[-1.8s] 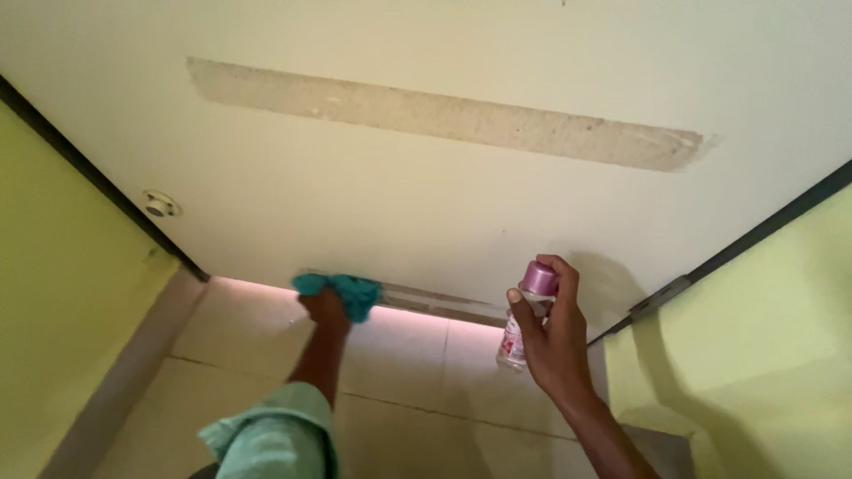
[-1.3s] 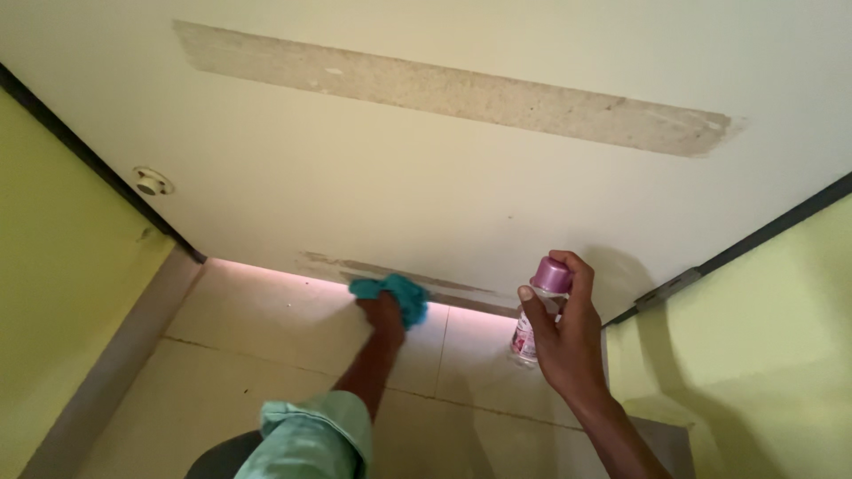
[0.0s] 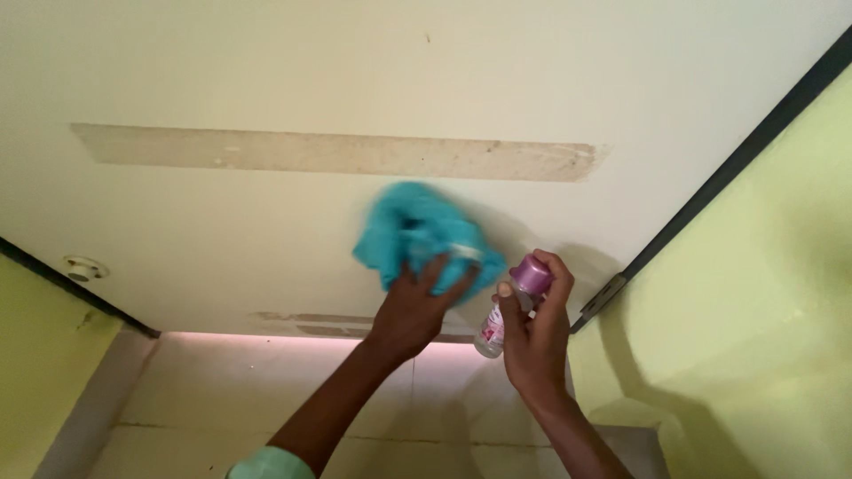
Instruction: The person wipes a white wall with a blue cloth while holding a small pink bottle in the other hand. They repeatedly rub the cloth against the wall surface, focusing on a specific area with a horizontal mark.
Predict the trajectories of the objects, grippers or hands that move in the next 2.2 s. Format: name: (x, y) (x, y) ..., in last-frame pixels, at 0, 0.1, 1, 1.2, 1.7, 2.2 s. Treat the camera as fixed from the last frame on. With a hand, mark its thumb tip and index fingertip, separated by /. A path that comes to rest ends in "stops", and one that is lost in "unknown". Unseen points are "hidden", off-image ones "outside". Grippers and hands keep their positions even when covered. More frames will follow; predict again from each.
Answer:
blue cloth: (422, 239) (457, 235) (588, 95) outside outside outside
small bottle with pink cap: (513, 306) (523, 306) (686, 295) (697, 296) (705, 301) (742, 308)
left hand: (432, 299)/(467, 266) (443, 290)/(491, 272) (652, 179)/(681, 165) (821, 70)/outside outside outside
right hand: (505, 286)/(536, 255) (515, 285)/(550, 252) (698, 269)/(756, 237) (712, 270)/(774, 238) (722, 277)/(779, 250) (767, 287)/(833, 258)

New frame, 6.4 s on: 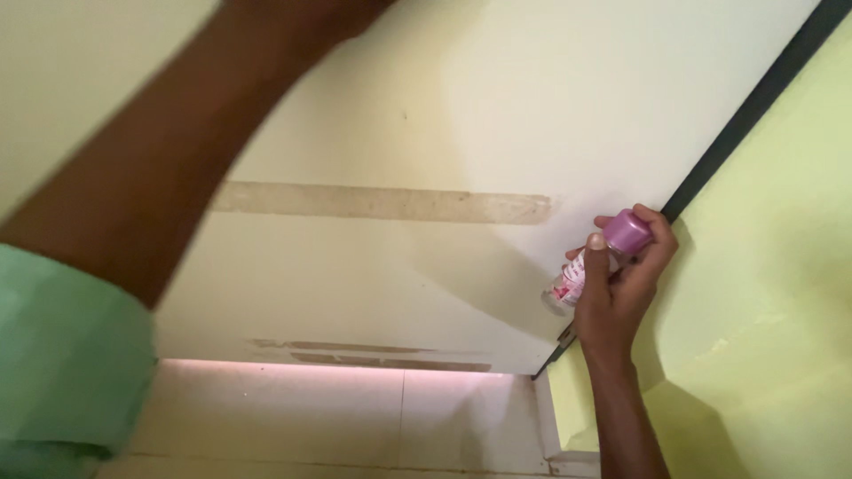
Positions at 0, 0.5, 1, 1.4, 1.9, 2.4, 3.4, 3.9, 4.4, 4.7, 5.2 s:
blue cloth: hidden (524, 37) (456, 10) (512, 48) (563, 84) outside outside (392, 96) (173, 95) (180, 148) (203, 203)
small bottle with pink cap: (595, 262) (600, 269) (612, 270) (605, 277) (606, 269) (607, 271) (594, 270) (581, 269) (571, 263) (547, 263) (504, 274)
right hand: (595, 238)/(635, 210) (602, 244)/(640, 216) (614, 244)/(651, 221) (602, 253)/(638, 229) (605, 250)/(640, 221) (608, 248)/(641, 221) (591, 244)/(622, 220) (578, 244)/(608, 217) (572, 238)/(600, 214) (543, 244)/(570, 216) (497, 253)/(523, 224)

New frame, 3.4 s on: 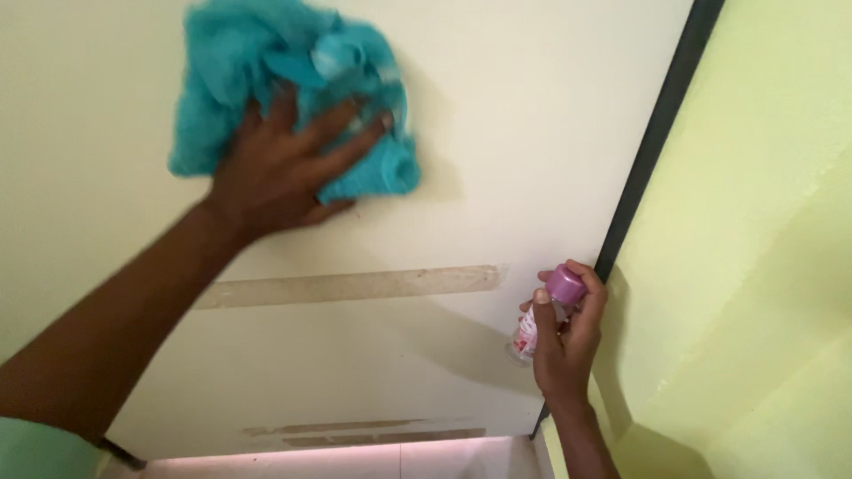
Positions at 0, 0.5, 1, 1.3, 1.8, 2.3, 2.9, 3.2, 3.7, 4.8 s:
blue cloth: (293, 93) (337, 176) (129, 201) (142, 243) (169, 290) (281, 358) (369, 345) (284, 323) (349, 307) (394, 327)
small bottle with pink cap: (546, 314) (535, 314) (525, 309) (503, 312) (465, 327) (449, 328) (424, 344) (439, 339) (446, 342) (464, 345)
left hand: (347, 207)/(390, 137) (348, 259)/(406, 216) (222, 191)/(119, 158) (180, 226)/(104, 228) (199, 282)/(142, 281) (305, 339)/(254, 345) (377, 378)/(401, 344) (339, 343)/(311, 307) (380, 347)/(381, 301) (395, 356)/(429, 328)
right hand: (539, 290)/(565, 263) (527, 291)/(552, 262) (521, 286)/(544, 260) (496, 294)/(519, 265) (455, 307)/(477, 276) (436, 314)/(455, 283) (404, 344)/(415, 309) (419, 337)/(432, 306) (428, 330)/(446, 296) (451, 328)/(470, 296)

